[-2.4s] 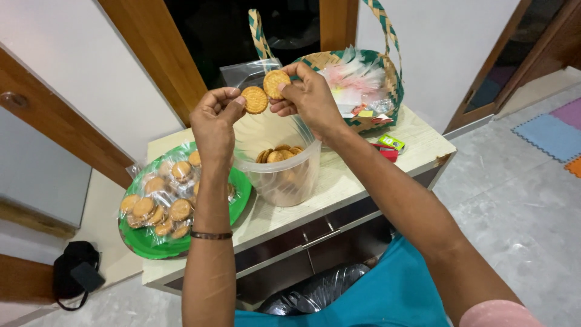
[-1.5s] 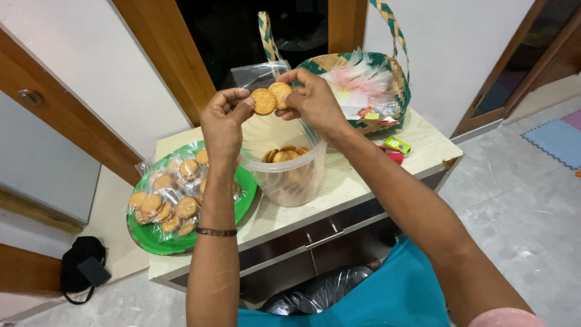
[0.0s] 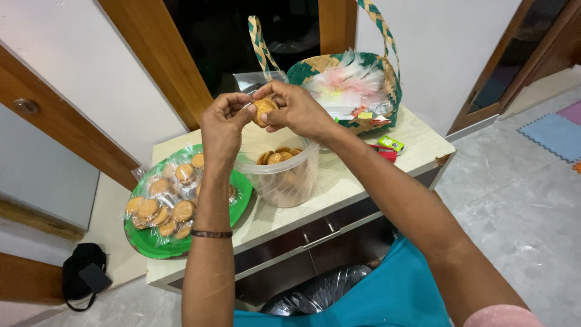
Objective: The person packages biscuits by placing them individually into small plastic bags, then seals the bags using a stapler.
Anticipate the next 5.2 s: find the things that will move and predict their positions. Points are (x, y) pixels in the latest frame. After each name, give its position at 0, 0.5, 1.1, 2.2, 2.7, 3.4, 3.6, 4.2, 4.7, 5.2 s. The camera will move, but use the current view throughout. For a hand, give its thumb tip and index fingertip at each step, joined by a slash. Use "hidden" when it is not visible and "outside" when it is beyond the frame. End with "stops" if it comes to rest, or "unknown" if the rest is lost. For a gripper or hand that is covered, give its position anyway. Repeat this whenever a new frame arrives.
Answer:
round golden biscuit: (263, 112) (270, 100) (274, 90) (269, 100) (267, 97) (267, 97) (268, 100) (269, 102) (274, 95) (276, 91)
small clear plastic bag: (257, 84) (254, 85) (252, 89) (256, 105) (257, 108) (258, 109) (259, 110) (261, 116) (265, 116) (260, 109)
left hand: (256, 107)/(249, 95) (255, 104)/(252, 95) (243, 96)/(253, 101) (257, 117)/(261, 115) (259, 115)/(263, 114) (257, 116)/(262, 113) (255, 115)/(261, 113) (257, 113)/(263, 112) (257, 108)/(262, 98) (248, 105)/(252, 103)
right hand: (260, 117)/(252, 94) (264, 103)/(261, 82) (271, 92)/(271, 77) (264, 99)/(261, 88) (263, 93)/(259, 84) (266, 96)/(263, 92) (265, 100)/(261, 95) (265, 105)/(262, 101) (268, 97)/(267, 92) (270, 91)/(268, 84)

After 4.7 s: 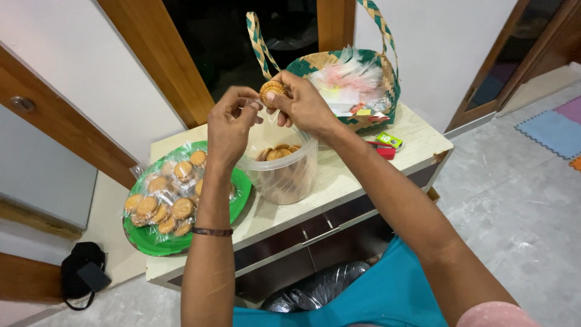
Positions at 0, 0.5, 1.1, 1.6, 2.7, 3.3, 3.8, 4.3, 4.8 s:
round golden biscuit: (272, 93) (274, 89) (271, 95) (275, 99) (277, 113) (279, 112) (276, 118) (276, 119) (278, 115)
small clear plastic bag: (263, 114) (258, 107) (255, 105) (254, 103) (259, 103) (262, 106) (263, 116) (266, 119) (263, 110)
left hand: (255, 105)/(260, 96) (247, 102)/(250, 100) (248, 102)/(251, 100) (249, 102)/(253, 98) (253, 100)/(255, 99) (256, 96)/(248, 99) (261, 97)/(263, 116) stops
right hand: (267, 95)/(265, 89) (268, 89)/(266, 82) (271, 88)/(262, 80) (267, 93)/(260, 85) (262, 97)/(262, 103) (267, 98)/(264, 101) (262, 105)/(258, 109) (265, 109)/(262, 112) (264, 111)/(263, 113)

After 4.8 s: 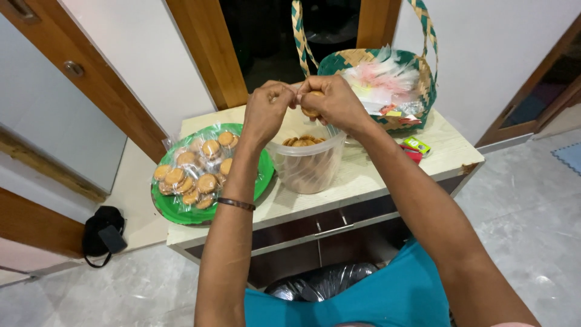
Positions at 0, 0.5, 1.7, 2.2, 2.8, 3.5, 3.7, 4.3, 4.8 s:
round golden biscuit: (311, 104) (312, 104) (320, 89) (317, 91) (311, 95) (308, 107) stops
small clear plastic bag: (297, 98) (295, 93) hidden (291, 80) (285, 78) (286, 74) (287, 75) stops
left hand: (293, 96)/(296, 108) (292, 96)/(298, 102) (292, 154)/(294, 140) (292, 86)/(282, 100) (294, 74)/(296, 95) (290, 76)/(290, 94) (291, 77)/(291, 94) (294, 80)/(293, 96) (305, 89)/(294, 97)
right hand: (298, 99)/(297, 101) (302, 99)/(298, 101) (307, 94)/(303, 90) (306, 86)/(307, 88) (293, 99)/(293, 93) (298, 88)/(291, 90) (295, 94)/(288, 90) (296, 100)/(292, 91) (296, 92)/(293, 90)

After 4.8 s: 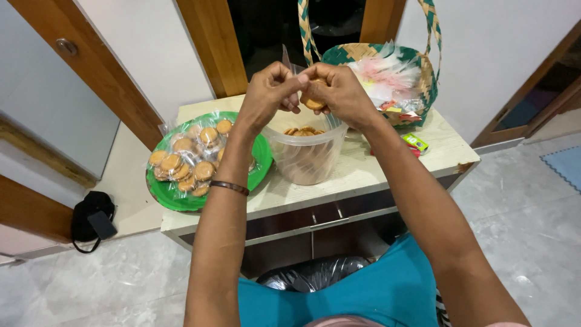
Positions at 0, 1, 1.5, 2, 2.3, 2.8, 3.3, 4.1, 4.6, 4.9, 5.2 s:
small clear plastic bag: (291, 68) (300, 81) (304, 86) (304, 85) (303, 85) (303, 88) (300, 87) (300, 92) hidden hidden hidden
left hand: (308, 79)/(296, 87) (298, 74)/(297, 78) (300, 73)/(300, 79) (297, 74)/(300, 85) (293, 73)/(301, 90) (297, 92)/(298, 91) (301, 90)/(305, 98) (300, 98)/(307, 102) (301, 97)/(305, 107) (304, 95)/(307, 106) (305, 84)/(307, 105)
right hand: (298, 81)/(295, 79) (309, 72)/(304, 79) (310, 69)/(307, 80) (309, 72)/(306, 84) (308, 74)/(303, 84) (307, 81)/(312, 92) (305, 83)/(299, 85) (297, 104)/(300, 86) (300, 108)/(299, 91) (303, 104)/(302, 86) (301, 101)/(304, 94)

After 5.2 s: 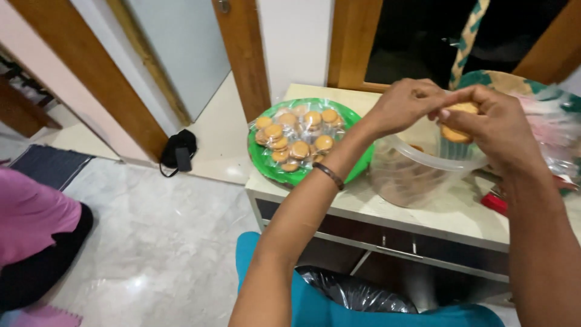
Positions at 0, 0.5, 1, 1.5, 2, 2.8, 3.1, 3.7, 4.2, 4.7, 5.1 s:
round golden biscuit: (460, 115) (458, 123) (457, 130) (456, 133) (466, 137) (443, 137) (436, 138) (439, 136) (481, 81) (436, 89) (501, 82)
round golden biscuit: (456, 133) (456, 136) hidden hidden hidden hidden hidden hidden (459, 98) (466, 96) (471, 95)
small clear plastic bag: hidden hidden hidden hidden hidden (437, 111) (435, 108) (439, 103) (471, 43) (448, 50) (445, 94)
left hand: (456, 97)/(441, 118) (449, 96)/(434, 120) (446, 98)/(429, 120) (449, 101)/(434, 121) (455, 109)/(443, 124) (428, 114)/(422, 126) (428, 110)/(419, 123) (430, 107)/(424, 117) (452, 50)/(453, 63) (439, 51)/(444, 60) (437, 87)/(438, 98)
right hand: (436, 113)/(442, 106) (438, 109)/(438, 112) (439, 109)/(439, 110) (441, 112)/(438, 115) (456, 117)/(452, 110) (436, 119)/(432, 121) (435, 116)/(432, 121) (441, 112)/(436, 116) (475, 72)/(475, 57) (427, 106)/(432, 57) (503, 82)/(496, 68)

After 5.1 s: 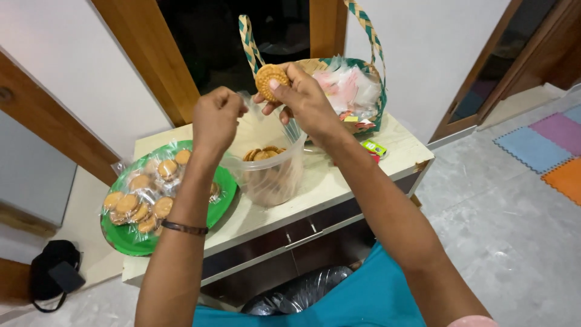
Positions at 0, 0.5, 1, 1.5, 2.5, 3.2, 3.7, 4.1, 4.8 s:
round golden biscuit: (271, 82) (265, 99) (267, 101) (269, 108) (274, 111) (277, 111) (275, 93) (273, 83) (259, 100)
round golden biscuit: (262, 99) (267, 96) (269, 98) (270, 103) (276, 106) (278, 106) hidden hidden hidden
small clear plastic bag: (249, 104) (249, 102) (249, 100) (255, 108) (259, 108) (259, 115) (258, 120) (264, 114) (258, 111)
left hand: (239, 101)/(246, 109) (246, 103)/(253, 113) (241, 104)/(251, 113) (250, 110)/(255, 123) (256, 111)/(254, 125) (246, 110)/(243, 88) (257, 104)/(264, 103) (257, 86)/(271, 91) (248, 91)/(257, 87)
right hand: (271, 83)/(264, 73) (258, 102)/(259, 96) (261, 101)/(258, 95) (262, 112)/(262, 101) (267, 118)/(263, 101) (270, 116)/(263, 108) (272, 87)/(258, 80) (254, 83)/(261, 56) (266, 88)/(269, 88)

